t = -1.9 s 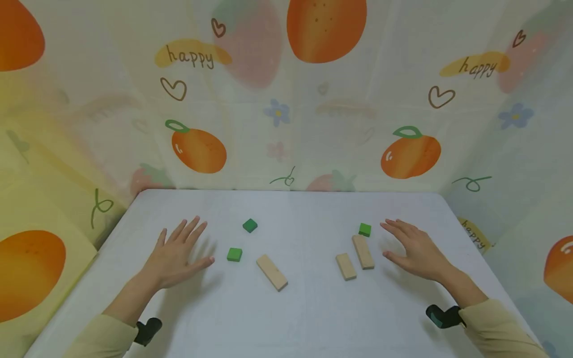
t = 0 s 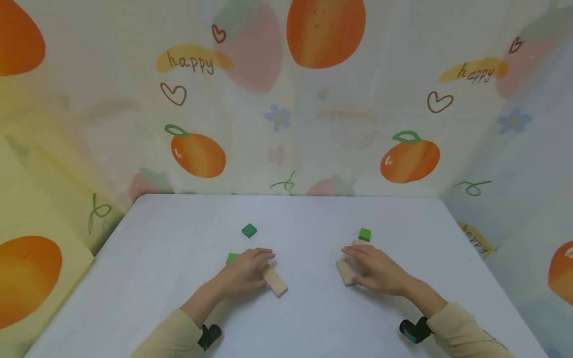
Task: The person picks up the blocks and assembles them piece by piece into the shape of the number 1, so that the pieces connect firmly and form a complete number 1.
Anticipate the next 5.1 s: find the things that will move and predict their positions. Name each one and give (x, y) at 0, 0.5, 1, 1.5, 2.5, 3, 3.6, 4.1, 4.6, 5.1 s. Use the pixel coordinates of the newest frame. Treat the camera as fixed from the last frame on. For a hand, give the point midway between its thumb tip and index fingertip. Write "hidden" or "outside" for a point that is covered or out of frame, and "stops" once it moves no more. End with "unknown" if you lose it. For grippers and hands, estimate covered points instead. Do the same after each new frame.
long wooden block: (273, 279) (272, 279) (276, 280) (279, 280) (300, 308) (305, 319) stops
short wooden block: (346, 272) (346, 272) (346, 272) (346, 272) (346, 272) (346, 272) (346, 272) (345, 271) (340, 272) (330, 275)
left hand: (266, 269) (264, 272) (263, 274) (265, 278) (285, 309) (291, 320) (291, 324) (286, 324) stops
right hand: (342, 264) (339, 267) (339, 267) (340, 267) (339, 268) (340, 268) (339, 268) (339, 271) (332, 272) (321, 275)

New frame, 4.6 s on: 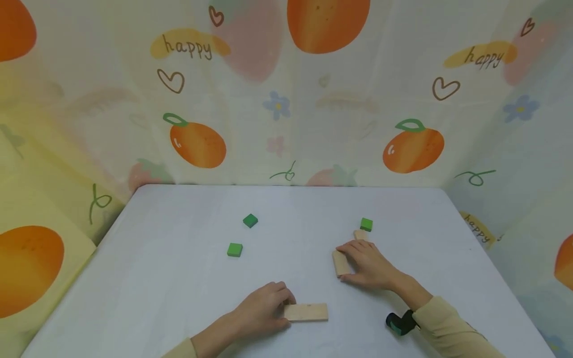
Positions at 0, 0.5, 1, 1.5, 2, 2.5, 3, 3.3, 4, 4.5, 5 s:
short wooden block: (341, 263) (331, 266) (321, 274) (313, 282) (310, 287) (308, 288) stops
right hand: (333, 263) (322, 266) (312, 273) (304, 281) (302, 284) stops

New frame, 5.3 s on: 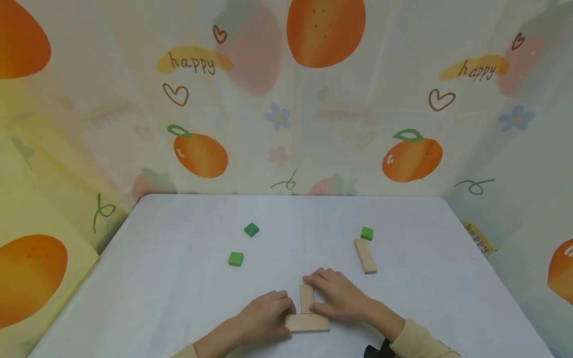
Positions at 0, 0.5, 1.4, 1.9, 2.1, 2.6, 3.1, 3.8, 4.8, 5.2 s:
right hand: (301, 292) (320, 266) (351, 248) (354, 247) (354, 248) (354, 248) (354, 247) (358, 253) stops

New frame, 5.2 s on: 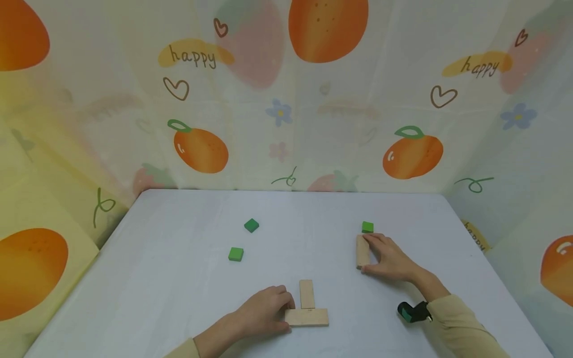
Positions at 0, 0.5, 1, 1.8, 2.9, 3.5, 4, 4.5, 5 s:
long wooden block: (363, 252) (349, 251) (335, 251) (316, 255) (304, 260) stops
right hand: (356, 250) (342, 250) (329, 249) (310, 253) (297, 259) stops

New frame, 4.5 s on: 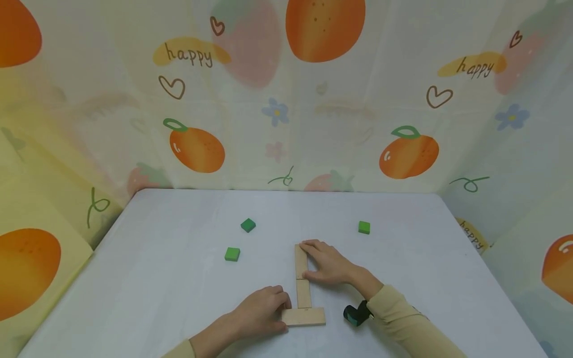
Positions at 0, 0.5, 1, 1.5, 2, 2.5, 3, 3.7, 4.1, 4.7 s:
right hand: (296, 258) (296, 257) (296, 258) (297, 257) (308, 239) (335, 220) (354, 215) (363, 220) (361, 223) (358, 224)

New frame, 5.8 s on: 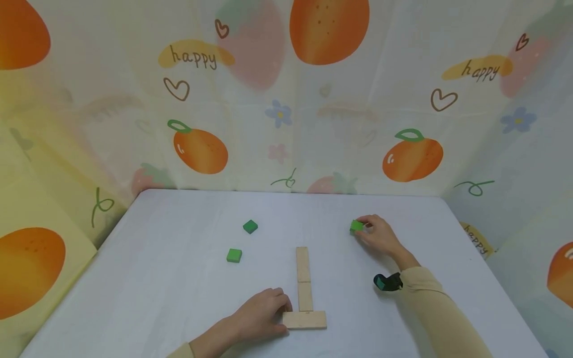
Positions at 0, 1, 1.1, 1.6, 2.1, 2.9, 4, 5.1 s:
small light green block: (356, 227) (330, 228) (328, 228) (317, 230) (312, 231) (306, 238) stops
right hand: (351, 226) (325, 228) (323, 228) (313, 230) (306, 232) (302, 236) stops

